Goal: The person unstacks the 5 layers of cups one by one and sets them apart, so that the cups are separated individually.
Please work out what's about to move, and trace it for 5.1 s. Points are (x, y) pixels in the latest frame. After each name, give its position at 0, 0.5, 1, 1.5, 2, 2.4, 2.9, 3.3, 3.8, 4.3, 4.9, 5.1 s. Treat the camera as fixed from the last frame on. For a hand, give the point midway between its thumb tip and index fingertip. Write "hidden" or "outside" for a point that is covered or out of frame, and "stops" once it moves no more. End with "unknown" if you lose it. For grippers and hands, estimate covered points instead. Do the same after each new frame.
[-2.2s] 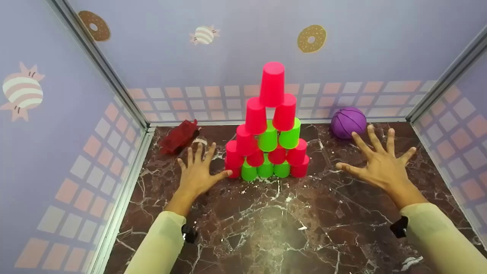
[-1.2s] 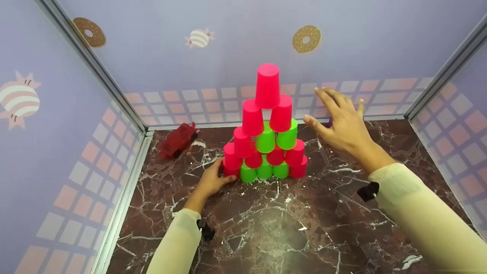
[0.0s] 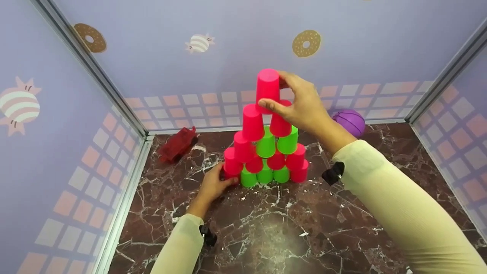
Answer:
pink plastic cup: (268, 91) (278, 85) (318, 83) (345, 133) (344, 160) (342, 163) (342, 161) (341, 161) (341, 161) (336, 164) stops
right hand: (262, 87) (272, 81) (313, 79) (342, 128) (343, 154) (341, 158) (340, 158) (338, 158) (337, 157) (337, 141) (310, 117) (295, 117)

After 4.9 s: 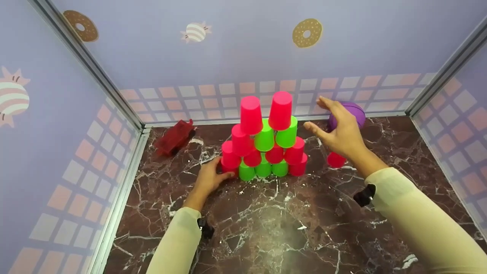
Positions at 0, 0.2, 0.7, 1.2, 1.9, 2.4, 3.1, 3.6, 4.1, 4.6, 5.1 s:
pink plastic cup: (280, 111) (280, 111) (282, 111) (282, 109) (326, 103) (358, 128) (360, 151) (357, 154) (356, 154) stops
right hand: (309, 109) (294, 109) (278, 104) (279, 102) (323, 97) (355, 121) (359, 145) (355, 148) (355, 149) (357, 142) (343, 116)

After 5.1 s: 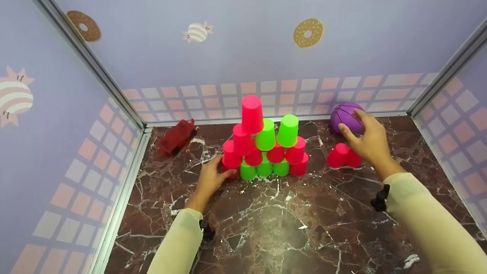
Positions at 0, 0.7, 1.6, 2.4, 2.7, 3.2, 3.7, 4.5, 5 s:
pink plastic cup: (252, 114) (252, 114) (253, 114) (278, 104) (293, 101) (320, 102) (343, 113) (366, 127) (375, 133)
right hand: (344, 115) (273, 105) (247, 105) (275, 96) (290, 93) (319, 94) (342, 104) (365, 118) (376, 124)

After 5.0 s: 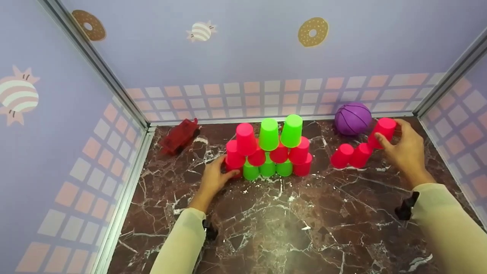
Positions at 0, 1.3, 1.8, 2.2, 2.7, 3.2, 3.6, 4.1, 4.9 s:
pink plastic cup: (381, 133) (379, 152) stops
right hand: (381, 124) (379, 149) (378, 148) (383, 142) (370, 122) (332, 114) (308, 119) (295, 122) (293, 121)

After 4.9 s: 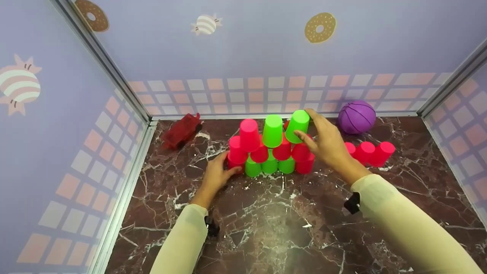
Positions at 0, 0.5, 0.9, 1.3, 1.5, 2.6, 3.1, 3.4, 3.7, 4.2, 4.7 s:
green plastic cup: (298, 126) (316, 125) (337, 131) (349, 144) (352, 151) (353, 172) stops
right hand: (297, 118) (316, 117) (336, 124) (348, 138) (350, 145) (348, 166) (348, 165) (350, 158) (345, 143) (309, 126) (283, 123)

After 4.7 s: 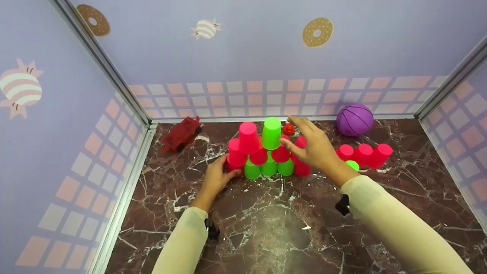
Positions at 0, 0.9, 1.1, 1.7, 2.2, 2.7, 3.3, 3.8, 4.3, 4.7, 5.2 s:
green plastic cup: (271, 133) (271, 133) (271, 133) (271, 133) (279, 130) (297, 130) (322, 130) (349, 133) (369, 148) (374, 154) (370, 164)
right hand: (281, 126) (269, 124) (269, 125) (268, 125) (277, 122) (295, 122) (320, 123) (349, 125) (370, 140) (375, 145) (370, 156)

